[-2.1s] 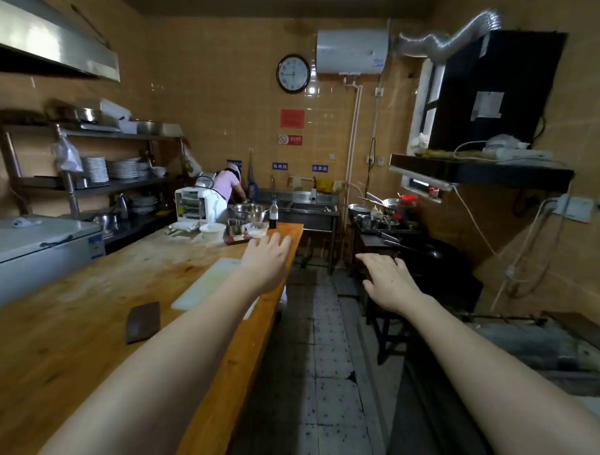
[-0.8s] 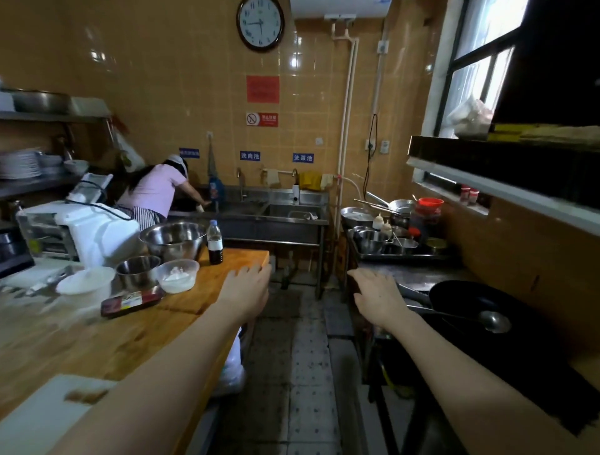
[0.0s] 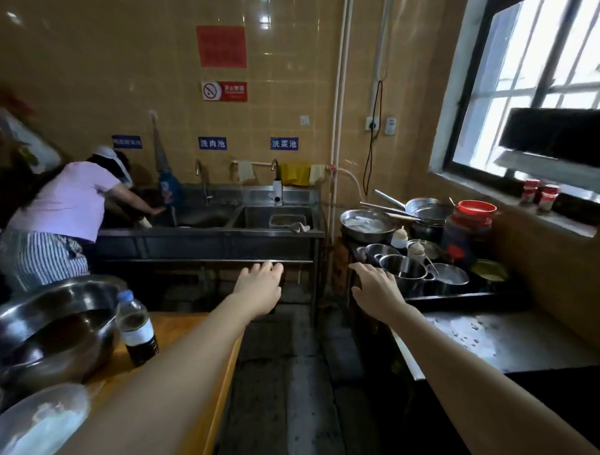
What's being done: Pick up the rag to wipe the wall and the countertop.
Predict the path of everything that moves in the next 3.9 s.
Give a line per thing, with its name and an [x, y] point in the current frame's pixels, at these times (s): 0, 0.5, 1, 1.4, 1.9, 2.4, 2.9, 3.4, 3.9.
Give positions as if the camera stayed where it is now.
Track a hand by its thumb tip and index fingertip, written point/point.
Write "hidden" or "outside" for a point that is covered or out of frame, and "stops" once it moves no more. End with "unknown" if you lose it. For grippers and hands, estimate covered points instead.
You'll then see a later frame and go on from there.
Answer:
dark gray rag: [300, 227] [300, 227] [300, 227] [300, 227] [295, 227] [305, 218] [346, 216] [407, 225] [477, 264]
left hand: [278, 284]/[279, 266] [285, 226]/[283, 221] [282, 215]/[280, 211] [277, 215]/[277, 213] [276, 223]/[276, 223] [286, 212]/[286, 212] [323, 209]/[324, 208] [381, 216]/[384, 214] [428, 240]/[433, 239]
right hand: [356, 288]/[350, 265] [337, 230]/[334, 218] [325, 214]/[323, 209] [309, 216]/[308, 212] [295, 226]/[297, 223] [307, 217]/[306, 214] [350, 216]/[348, 211] [408, 223]/[412, 217] [474, 259]/[485, 256]

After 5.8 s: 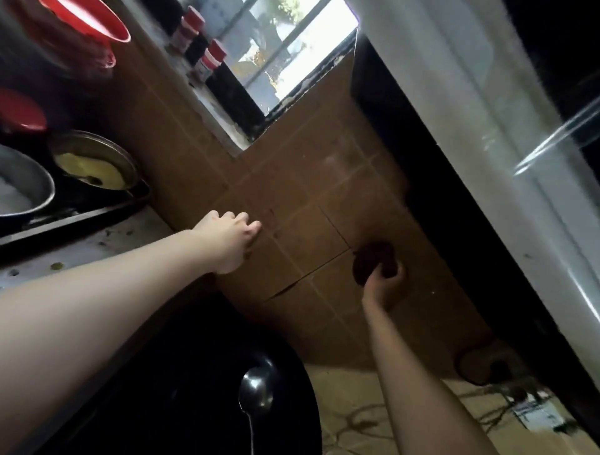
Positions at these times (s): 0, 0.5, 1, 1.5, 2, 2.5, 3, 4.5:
dark gray rag: hidden hidden [370, 227] [404, 286] [380, 238] [404, 298] [417, 307] [341, 266]
left hand: [249, 239]/[256, 217] [244, 237]/[241, 218] [251, 253]/[242, 236] [299, 285]/[295, 263] [301, 287]/[296, 267] [336, 322]/[327, 301] [357, 340]/[348, 318] [266, 312]/[254, 295]

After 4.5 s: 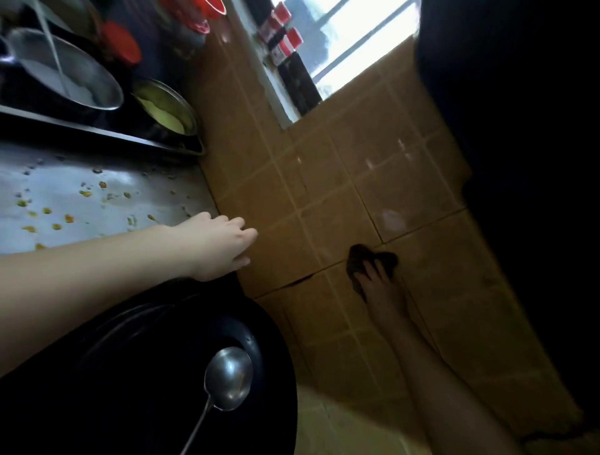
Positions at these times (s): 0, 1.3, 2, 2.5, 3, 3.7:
dark gray rag: [368, 265] [378, 315] [422, 395] [379, 346] [329, 264] [314, 225]
left hand: [258, 255]/[253, 238] [264, 320]/[269, 298] [307, 387]/[310, 361] [273, 341]/[276, 319] [231, 278]/[231, 261] [227, 253]/[226, 241]
right hand: [368, 292]/[355, 266] [382, 341]/[368, 320] [430, 430]/[408, 399] [385, 376]/[365, 351] [327, 283]/[315, 269] [311, 243]/[303, 235]

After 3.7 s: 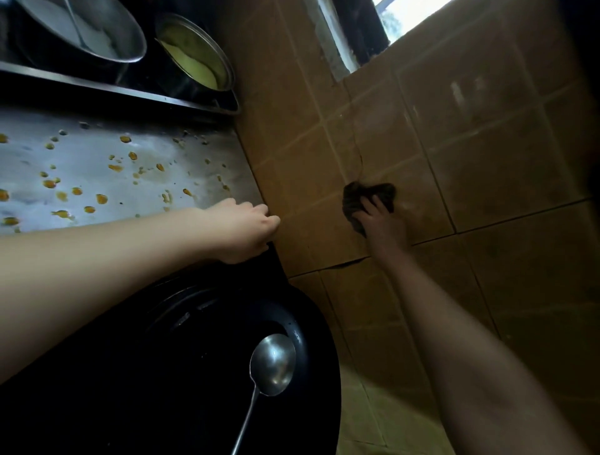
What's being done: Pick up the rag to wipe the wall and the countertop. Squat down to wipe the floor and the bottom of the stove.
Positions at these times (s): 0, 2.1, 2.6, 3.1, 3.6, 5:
dark gray rag: [367, 202] [573, 357] [452, 346] [413, 441] outside outside
left hand: [273, 242]/[271, 225] [406, 380]/[406, 329] [354, 338]/[350, 307] [377, 424]/[382, 384] outside outside
right hand: [363, 223]/[352, 213] [563, 382]/[554, 350] [451, 369]/[443, 345] outside/[437, 439] outside outside

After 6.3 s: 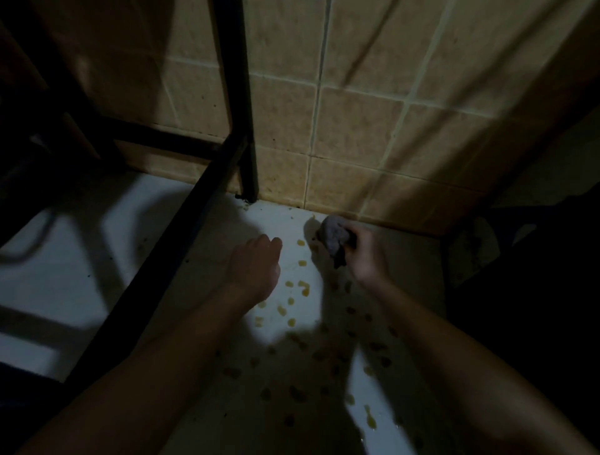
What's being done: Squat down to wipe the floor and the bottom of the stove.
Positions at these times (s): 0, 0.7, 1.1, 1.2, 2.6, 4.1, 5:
dark gray rag: [335, 236] [298, 226] [269, 216] [274, 216] [392, 249] [378, 267] [289, 260]
left hand: [276, 257]/[279, 243] [253, 260]/[255, 246] [239, 265]/[237, 249] [245, 268]/[247, 251] [293, 279]/[300, 267] [252, 294]/[255, 276] [232, 304]/[232, 281]
right hand: [342, 240]/[338, 222] [302, 232]/[297, 220] [273, 222]/[268, 212] [278, 226]/[273, 212] [397, 254]/[394, 246] [376, 279]/[377, 268] [295, 274]/[286, 260]

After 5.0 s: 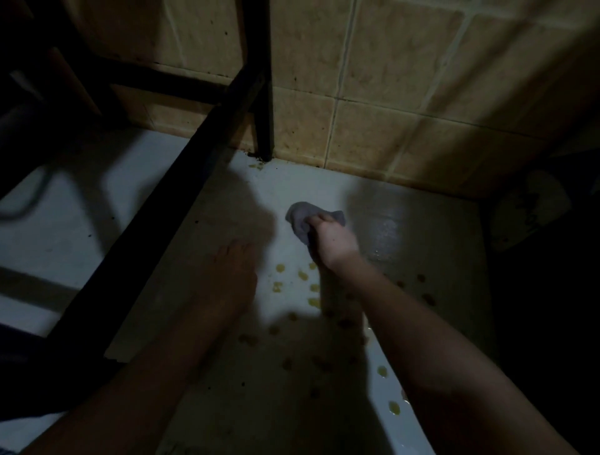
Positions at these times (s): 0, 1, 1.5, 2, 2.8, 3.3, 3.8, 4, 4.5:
dark gray rag: [308, 220] [388, 221] [355, 215] [380, 206] [371, 236] [439, 276] [374, 268] [343, 261] [259, 252]
left hand: [247, 265]/[246, 241] [286, 258]/[287, 233] [304, 245]/[300, 234] [279, 251]/[277, 233] [276, 282]/[276, 263] [273, 295]/[283, 275] [251, 310]/[264, 292] [240, 316]/[253, 299] [230, 331]/[240, 306]
right hand: [315, 235]/[305, 220] [391, 230]/[386, 217] [359, 223]/[353, 211] [380, 216]/[378, 203] [378, 248]/[371, 241] [445, 291]/[444, 280] [375, 285]/[369, 277] [346, 271]/[341, 262] [267, 270]/[256, 252]

